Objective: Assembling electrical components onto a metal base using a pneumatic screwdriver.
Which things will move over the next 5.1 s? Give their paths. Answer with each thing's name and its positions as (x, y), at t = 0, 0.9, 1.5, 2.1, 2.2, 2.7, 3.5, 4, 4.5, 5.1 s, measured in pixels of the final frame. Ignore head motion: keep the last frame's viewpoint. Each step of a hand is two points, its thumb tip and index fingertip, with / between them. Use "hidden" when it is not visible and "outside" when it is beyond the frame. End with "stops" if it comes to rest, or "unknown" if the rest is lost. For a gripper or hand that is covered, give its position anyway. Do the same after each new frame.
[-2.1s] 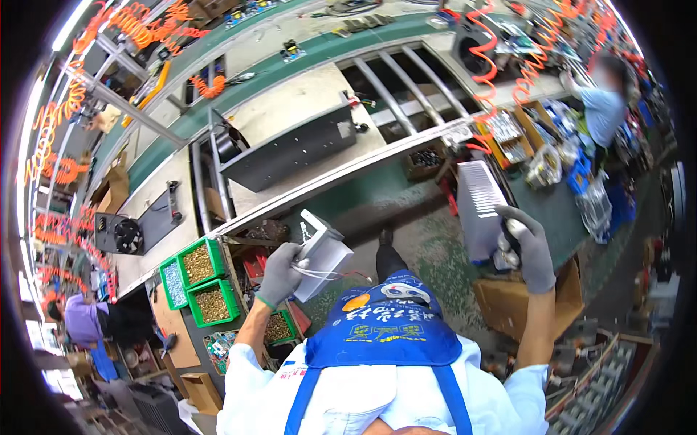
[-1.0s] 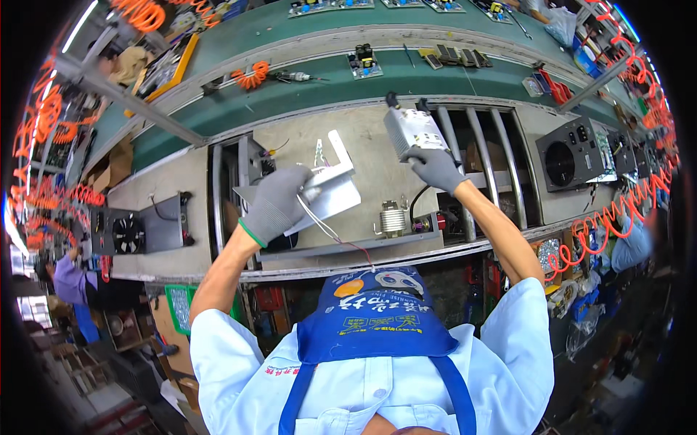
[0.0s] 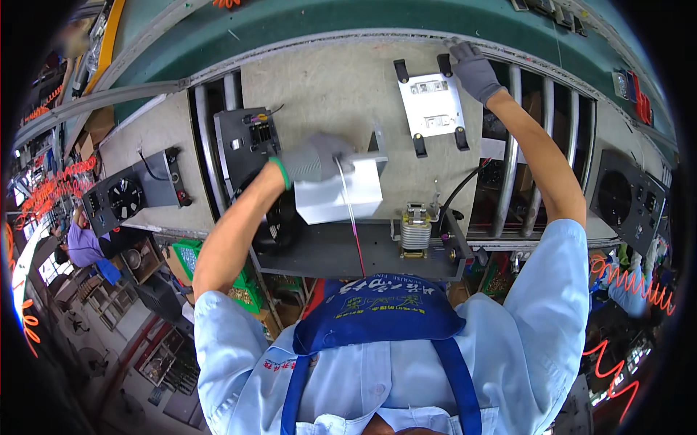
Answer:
large finned aluminum heat sink: (340, 190) (347, 202) (361, 166) (355, 165) (354, 166) (351, 167) (339, 195) stops
thin red and white wire lead: (354, 226) (359, 220) (366, 81) (320, 83) (327, 75) (327, 75) (327, 75) (359, 59) (360, 59) (356, 77)
left hand: (351, 168)/(347, 159) (369, 160)/(363, 156) (371, 110)/(362, 114) (327, 111)/(313, 106) (345, 119)/(328, 102) (359, 193)/(377, 142) (363, 166)/(360, 144) (333, 94)/(327, 92) (333, 85)/(329, 80) (320, 111)/(323, 112)
right hand: (461, 71)/(459, 67) (368, 185)/(338, 196) (366, 76)/(375, 87) (354, 105)/(367, 100) (370, 101)/(382, 93) (397, 271)/(409, 248) (402, 266)/(415, 253) stops

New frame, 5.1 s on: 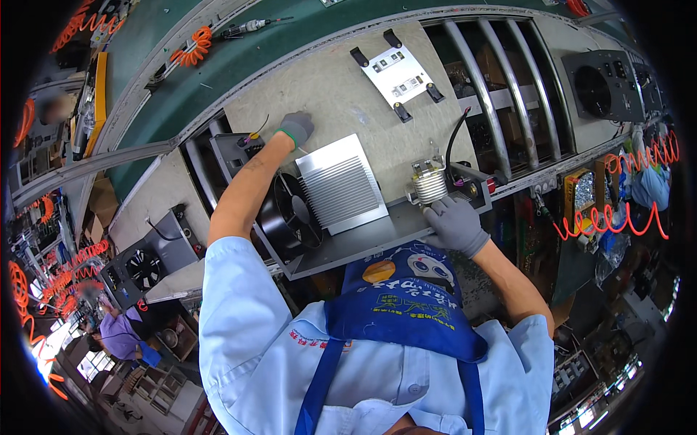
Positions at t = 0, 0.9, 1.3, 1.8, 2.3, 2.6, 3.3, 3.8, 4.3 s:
thin red and white wire lead: (323, 86) (329, 111) stops
silver pneumatic screwdriver: hidden hidden hidden hidden hidden (438, 255) (401, 277) (414, 288) (403, 300)
handful of brass screws: hidden hidden hidden hidden hidden (258, 289) (262, 294) (250, 302) (343, 274)
left hand: (302, 130)/(306, 131) (354, 198)/(342, 141) (331, 198)/(310, 183) (309, 295)/(302, 294) (271, 293)/(261, 286) (264, 288)/(262, 285) (256, 293)/(257, 287) (249, 301)/(249, 304) (333, 267)/(343, 265)
right hand: (426, 239)/(431, 215) (486, 232)/(490, 220) (526, 196)/(534, 195) (522, 197)/(521, 195) (478, 251)/(479, 242) (450, 272)/(453, 261) (412, 299)/(414, 281) (420, 309)/(425, 292) (408, 321)/(415, 302)

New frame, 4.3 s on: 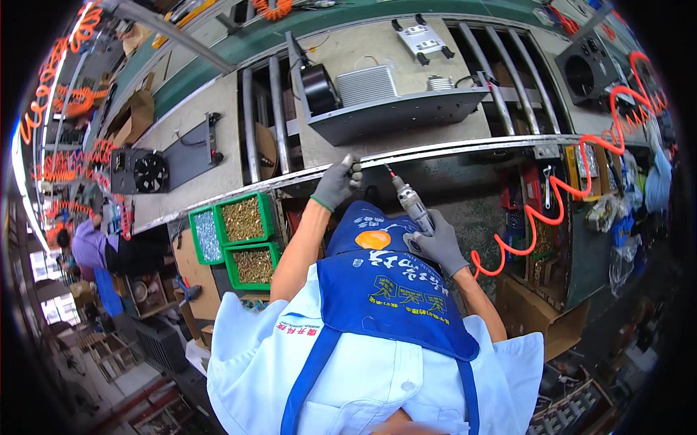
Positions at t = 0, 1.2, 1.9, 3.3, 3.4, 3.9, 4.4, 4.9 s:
large finned aluminum heat sink: (367, 87) (367, 87) (368, 104) (374, 120) (374, 121) (369, 124) (366, 107) (355, 96)
silver pneumatic screwdriver: (413, 204) (410, 180) (382, 177) (376, 195) (376, 197) (370, 195) (362, 183) (356, 181)
handful of brass screws: (354, 170) (392, 153) hidden hidden hidden hidden hidden hidden
left hand: (347, 156)/(356, 160) (395, 145)/(399, 155) (382, 82)/(360, 80) (388, 76)/(369, 85) (388, 77)/(369, 86) (386, 77)/(368, 83) (387, 73)/(374, 72) (373, 71)/(371, 68)
right hand: (417, 233)/(425, 213) (405, 200)/(409, 200) (381, 192)/(389, 190) (371, 202)/(378, 201) (368, 204)/(376, 205) (362, 202)/(371, 206) (353, 191)/(358, 199) (349, 190)/(354, 197)

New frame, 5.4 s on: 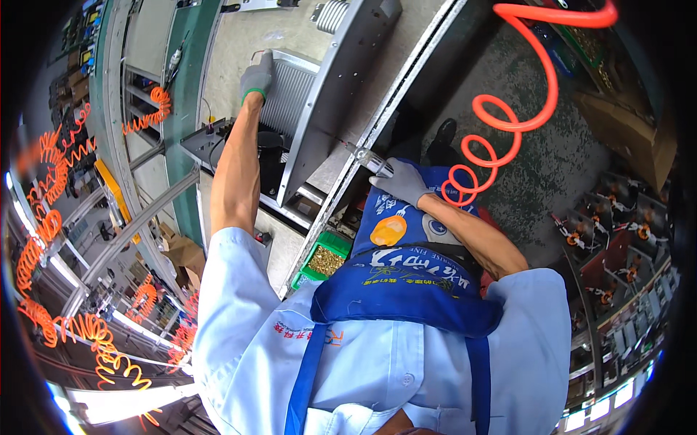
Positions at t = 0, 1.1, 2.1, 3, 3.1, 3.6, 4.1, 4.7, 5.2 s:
large finned aluminum heat sink: (290, 94) (292, 97) (303, 97) (307, 96) (307, 95) (304, 96) (274, 106) stops
silver pneumatic screwdriver: (374, 163) (398, 157) (401, 168) (401, 166) (402, 166) (399, 168) (397, 165) (428, 158) (430, 157)
handful of brass screws: hidden hidden hidden hidden hidden hidden hidden (385, 156) (380, 136)
left hand: (269, 54)/(262, 63) (280, 48)/(279, 66) (298, 44)/(294, 57) (294, 39)/(294, 52) (295, 40)/(296, 54) (290, 44)/(291, 60) (244, 56)/(248, 55) (369, 147)/(382, 143) (374, 125)/(386, 126)
right hand: (374, 181)/(386, 172) (398, 177)/(407, 172) (397, 183)/(407, 175) (396, 177)/(408, 171) (397, 178)/(408, 171) (395, 181)/(405, 169) (400, 185)/(410, 173) (438, 185)/(444, 171) (445, 182)/(451, 167)

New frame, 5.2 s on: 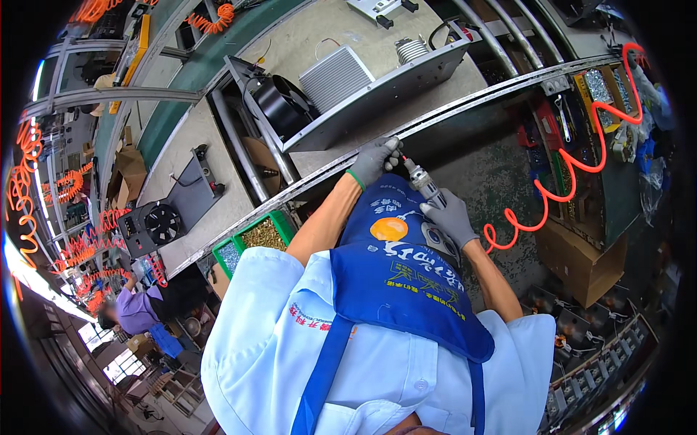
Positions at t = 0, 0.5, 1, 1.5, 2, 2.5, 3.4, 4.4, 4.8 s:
silver pneumatic screwdriver: (425, 185) (409, 154) (410, 155) (403, 152) (398, 145) (397, 143) (400, 150) (412, 149) (412, 149)
handful of brass screws: (394, 151) (388, 135) (390, 136) hidden hidden hidden hidden (391, 132) hidden
left hand: (397, 140)/(403, 147) (385, 123)/(388, 126) (385, 123)/(389, 124) (374, 134)/(380, 140) (371, 139)/(375, 143) (365, 142)/(367, 147) (367, 127)/(369, 132) (390, 117)/(393, 121) (386, 128)/(389, 130)
right hand: (428, 208)/(435, 201) (407, 170)/(419, 170) (407, 169)/(416, 169) (399, 165)/(410, 165) (395, 159)/(405, 158) (394, 158)/(404, 157) (395, 166)/(408, 164) (407, 162)/(419, 162) (411, 161)/(422, 161)

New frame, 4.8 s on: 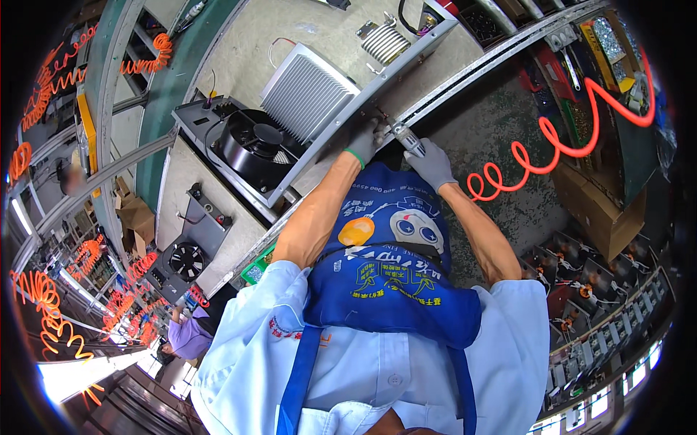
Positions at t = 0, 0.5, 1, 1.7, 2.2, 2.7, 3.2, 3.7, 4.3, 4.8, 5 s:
silver pneumatic screwdriver: (407, 139) (401, 136) (400, 133) (402, 131) (402, 130) (402, 129) (393, 147) (368, 165) (370, 166) (369, 171) (369, 166)
left hand: (374, 117)/(378, 119) (357, 141)/(354, 128) (348, 103)/(331, 115) (350, 99)/(333, 112) (350, 98)/(332, 110) (345, 98)/(331, 106) (314, 136)/(304, 137) (319, 130)/(309, 134) stops
right hand: (408, 155)/(420, 149) (402, 151)/(414, 145) (401, 149)/(413, 143) (403, 147)/(414, 141) (403, 146)/(414, 140) (401, 147)/(415, 139) (395, 166)/(407, 156) (371, 184)/(382, 173) (373, 178)/(379, 182) (368, 182)/(371, 187) (370, 178)/(380, 172)

